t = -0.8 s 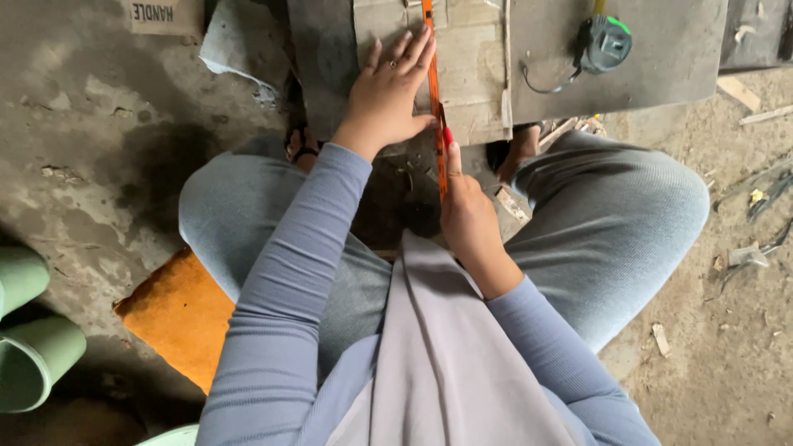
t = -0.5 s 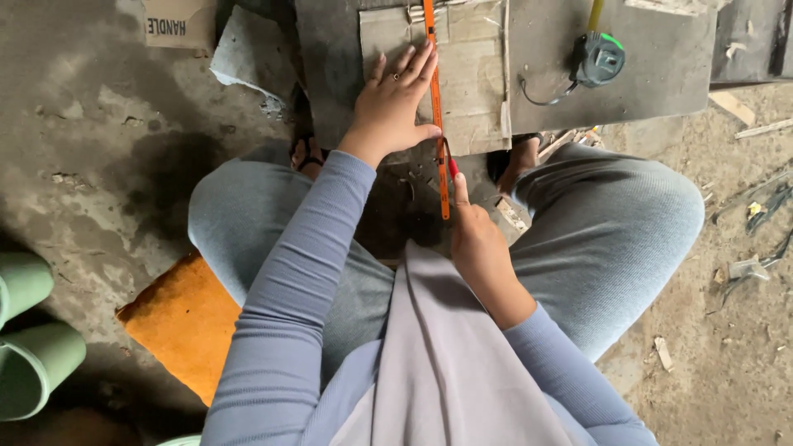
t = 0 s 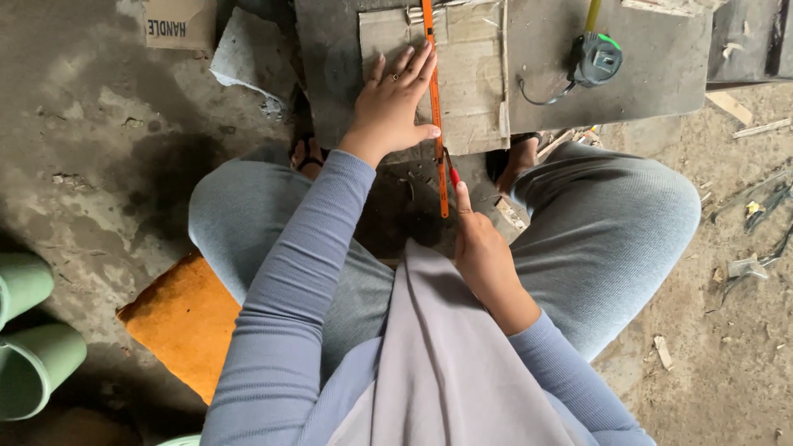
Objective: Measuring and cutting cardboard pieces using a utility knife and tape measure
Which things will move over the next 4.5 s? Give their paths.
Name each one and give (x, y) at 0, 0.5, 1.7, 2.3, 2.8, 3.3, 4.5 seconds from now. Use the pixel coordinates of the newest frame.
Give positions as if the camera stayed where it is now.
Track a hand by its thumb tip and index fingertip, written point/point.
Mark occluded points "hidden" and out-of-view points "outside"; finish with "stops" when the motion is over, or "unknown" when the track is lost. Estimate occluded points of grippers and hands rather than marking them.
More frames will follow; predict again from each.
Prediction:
red utility knife: (455, 176) hidden (478, 89) (438, 5) outside outside (445, 133)
left hand: (440, 132)/(435, 52) (439, 131)/(434, 52) (438, 113)/(429, 30) (438, 114)/(429, 31) (433, 111)/(425, 26) (433, 109)/(425, 24) (436, 114)/(429, 31)
right hand: (466, 232)/(464, 185) (462, 257)/(451, 212) (467, 122)/(462, 109) (446, 52)/outside (445, 44)/outside (445, 54)/outside (451, 186)/(450, 134)

